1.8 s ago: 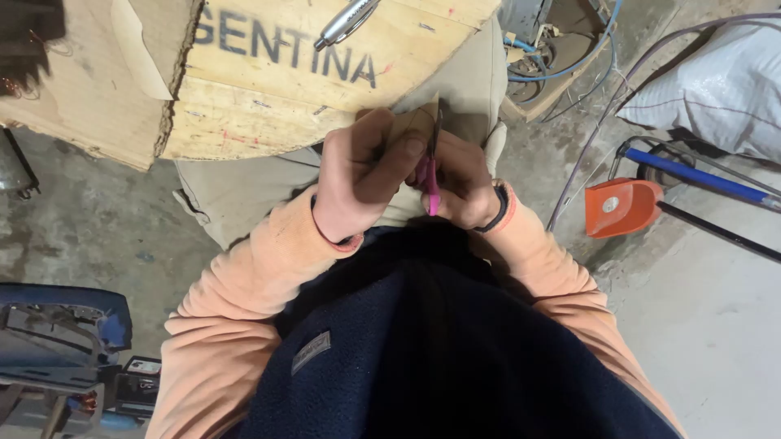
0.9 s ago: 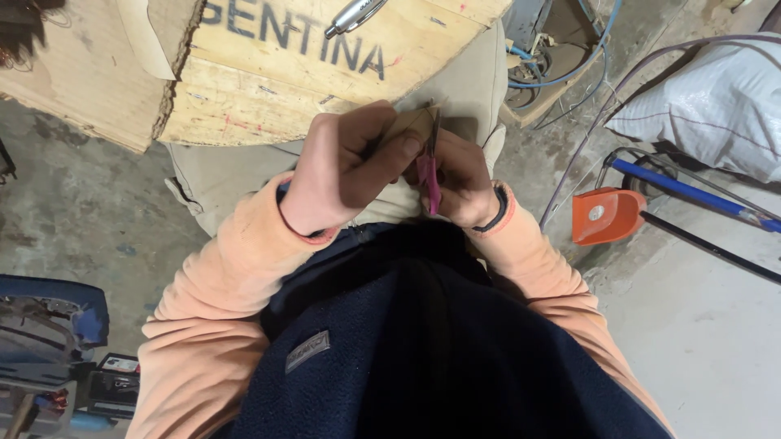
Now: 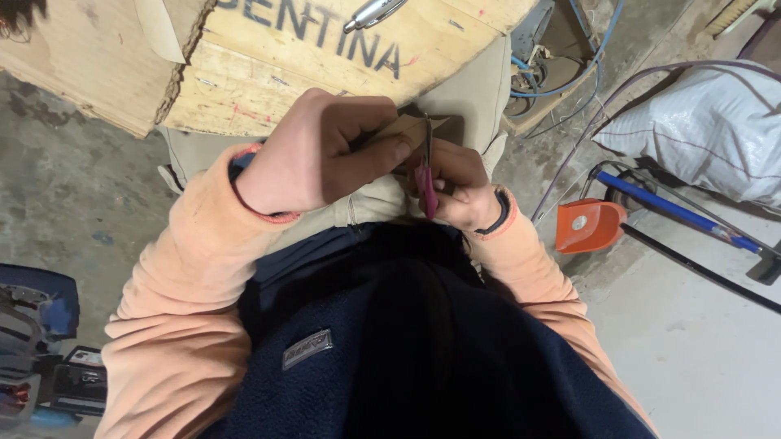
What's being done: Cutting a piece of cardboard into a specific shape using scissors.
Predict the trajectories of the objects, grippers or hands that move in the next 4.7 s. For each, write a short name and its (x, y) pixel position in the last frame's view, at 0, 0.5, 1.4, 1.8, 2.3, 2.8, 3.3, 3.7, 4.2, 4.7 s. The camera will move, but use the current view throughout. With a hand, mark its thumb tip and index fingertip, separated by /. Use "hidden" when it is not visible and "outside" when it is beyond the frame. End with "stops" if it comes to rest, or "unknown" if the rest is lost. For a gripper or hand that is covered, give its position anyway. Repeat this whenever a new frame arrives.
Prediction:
pink-handled scissors: (426, 168) (422, 166) (453, 158) (461, 160) (479, 154) (471, 150) (480, 155) (410, 159) (404, 154) (402, 150)
small narrow cardboard piece: (409, 130) (394, 126) (396, 143) (369, 117) (387, 128) (388, 121) (404, 124) (366, 94) (363, 88) (375, 87)
left hand: (401, 150)/(373, 152) (393, 140)/(356, 148) (390, 157)/(379, 143) (370, 134)/(382, 129) (383, 160)/(391, 143) (389, 146)/(383, 101) (389, 136)/(379, 131) (350, 115)/(333, 120) (354, 114)/(334, 115) (360, 121)/(359, 70)
right hand: (417, 194)/(424, 182) (415, 197)/(418, 186) (397, 158)/(420, 119) (406, 180)/(411, 126) (420, 153)/(450, 103) (423, 147)/(444, 101) (437, 131)/(453, 110) (400, 195)/(396, 163) (389, 188)/(392, 164) (396, 193)/(387, 169)

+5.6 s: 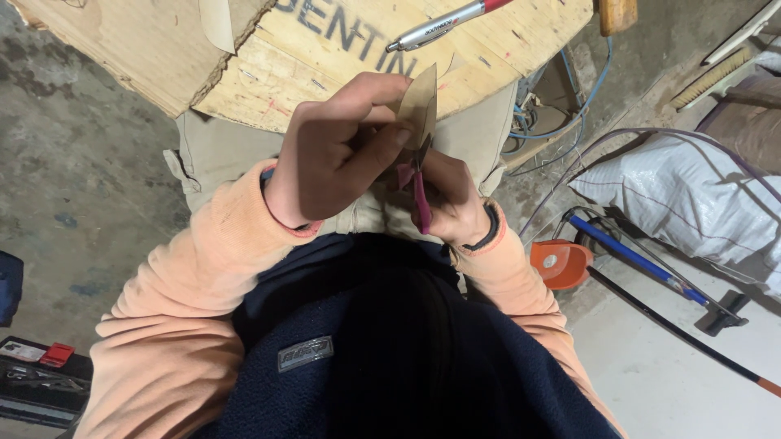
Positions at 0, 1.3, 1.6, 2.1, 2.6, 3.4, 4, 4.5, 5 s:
pink-handled scissors: (417, 167) (417, 169) (417, 167) (421, 164) (418, 162) (427, 171) (427, 173) (428, 188) (430, 197)
small narrow cardboard piece: (419, 107) (418, 106) (419, 107) (420, 108) (418, 109) (423, 125) (420, 135) (415, 147) (416, 151)
left hand: (399, 131)/(408, 91) (398, 129)/(409, 91) (400, 131)/(409, 95) (395, 135)/(419, 69) (394, 137)/(414, 68) (400, 152)/(409, 147) (397, 120)/(401, 123) (401, 138)/(409, 137) (401, 145)/(409, 148)
right hand: (416, 219)/(407, 184) (405, 197)/(403, 184) (408, 195)/(404, 181) (408, 199)/(399, 172) (410, 201)/(406, 184) (406, 203)/(419, 191) (411, 200)/(419, 187) (414, 209)/(417, 192) (432, 216)/(405, 193)

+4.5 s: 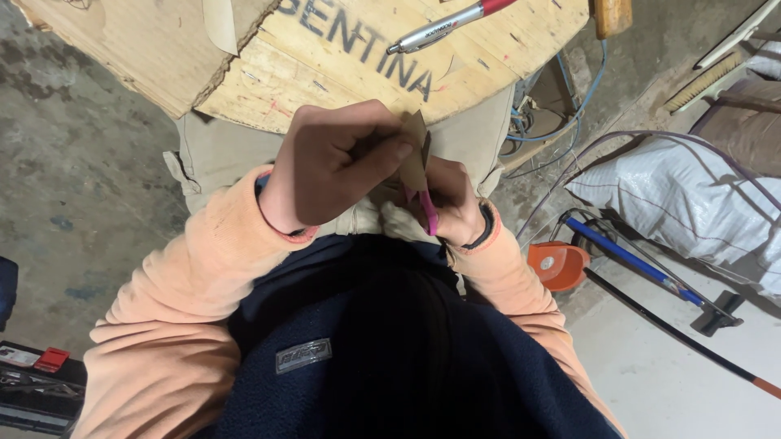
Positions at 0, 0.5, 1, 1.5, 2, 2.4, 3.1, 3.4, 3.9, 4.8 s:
pink-handled scissors: (426, 193) (428, 201) (436, 205) (442, 207) (440, 204) (430, 197) (424, 192) (422, 189) (420, 187) (406, 199)
small narrow cardboard piece: (414, 152) (414, 156) (417, 162) (421, 163) (421, 164) (422, 165) (426, 164) (429, 165) (430, 165) (382, 185)
left hand: (400, 144)/(408, 143) (399, 150)/(408, 154) (402, 155)/(409, 155) (402, 155)/(413, 153) (401, 155)/(413, 158) (402, 156)/(408, 161) (403, 156)/(406, 170) (404, 158)/(412, 166) (407, 160)/(405, 176) (378, 172)/(366, 170)
right hand: (412, 214)/(415, 196) (430, 221)/(403, 197) (446, 221)/(411, 201) (444, 220)/(419, 205) (443, 219)/(421, 207) (432, 218)/(423, 205) (425, 213)/(419, 201) (424, 214)/(408, 194) (409, 206)/(406, 193) (414, 232)/(397, 212)

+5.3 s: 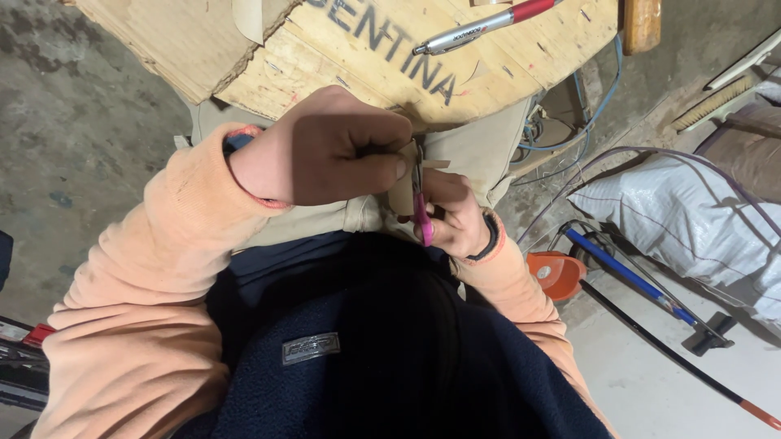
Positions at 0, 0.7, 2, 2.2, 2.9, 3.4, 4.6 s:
pink-handled scissors: (420, 198) (414, 170) (478, 161) (536, 152) (536, 143) (526, 148) (475, 239)
small narrow cardboard piece: (403, 183) (397, 154) outside stops
small cardboard offcut: (469, 68) (469, 68) (469, 68) (469, 68) (469, 68) (469, 68) (564, 150)
left hand: (396, 168)/(380, 168) (389, 141)/(372, 146) (333, 65)/(318, 58) (392, 106)/(430, 55) (414, 126)/(433, 121) (447, 95)/(480, 72) (551, 158)/(583, 153)
right hand: (418, 230)/(413, 210) (408, 200)/(408, 193) (455, 215)/(439, 206) (467, 217)/(474, 190) (532, 201)/(473, 171) (524, 201)/(464, 175) (475, 275)/(436, 262)

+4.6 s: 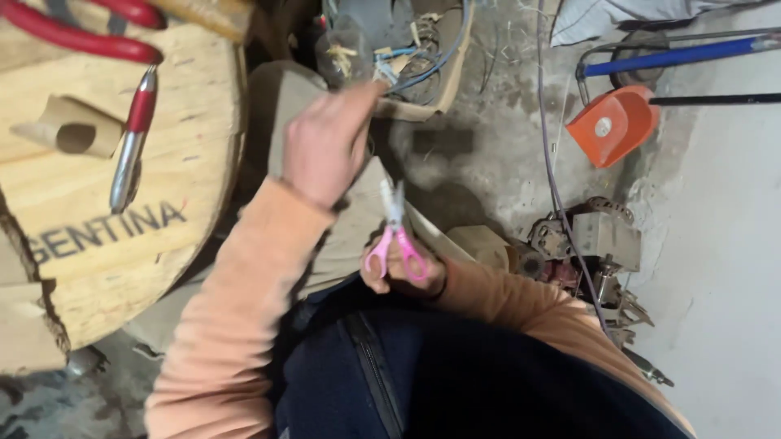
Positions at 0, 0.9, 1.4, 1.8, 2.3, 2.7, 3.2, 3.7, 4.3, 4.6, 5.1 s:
pink-handled scissors: (394, 229) (388, 214) (244, 240) (232, 212) (201, 200) (194, 185) (207, 255) (246, 266) (231, 270) (230, 264) (272, 291)
curled cardboard piece with drawn outline: (73, 127) (73, 127) (153, 282) (222, 278) (208, 283) (168, 270) (161, 294) (185, 265) (168, 270) (167, 277) (111, 299)
left hand: (365, 116)/(380, 84) (68, 148)/outside (141, 323)/(118, 320) (228, 353)/(184, 354) (199, 336)/(158, 315) (166, 334)/(77, 305) (139, 327)/(106, 337) (171, 314)/(126, 303) (151, 329)/(76, 308) (135, 332)/(59, 309) (112, 332)/outside
right hand: (409, 267)/(381, 276) (377, 253)/(365, 249) (232, 277)/(178, 209) (212, 253)/(178, 200) (197, 250)/(200, 250) (183, 238)/(180, 230) (201, 313)/(161, 257) (214, 272)/(187, 243) (213, 280)/(187, 250) (220, 282)/(183, 254) (283, 314)/(267, 291)

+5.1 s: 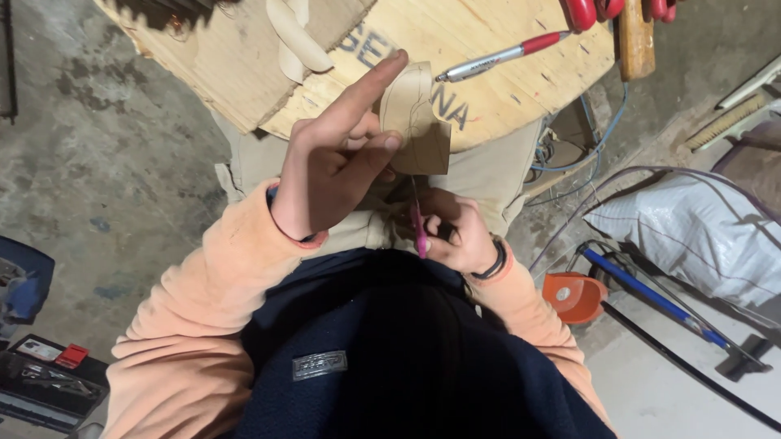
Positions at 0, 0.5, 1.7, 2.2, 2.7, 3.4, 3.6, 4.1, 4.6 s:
pink-handled scissors: (419, 217) (422, 205) (427, 191) (430, 193) (431, 198) (430, 202) (430, 207) (434, 218) (435, 217)
curled cardboard piece with drawn outline: (415, 122) (424, 124) (424, 125) (427, 132) (426, 136) (421, 139) (413, 148) (421, 154) (417, 154)
left hand: (391, 142)/(395, 58) (400, 143)/(400, 77) (402, 154)/(402, 85) (407, 161)/(414, 125) (409, 167)/(402, 147) (410, 172)/(404, 94) (393, 150)/(383, 101) (403, 157)/(402, 165) (407, 156)/(401, 163)
right hand: (413, 240)/(407, 213) (420, 234)/(408, 201) (425, 226)/(416, 210) (435, 225)/(417, 206) (431, 222)/(416, 210) (432, 224)/(420, 215) (432, 226)/(421, 217) (437, 234)/(417, 217) (436, 233)/(418, 219)

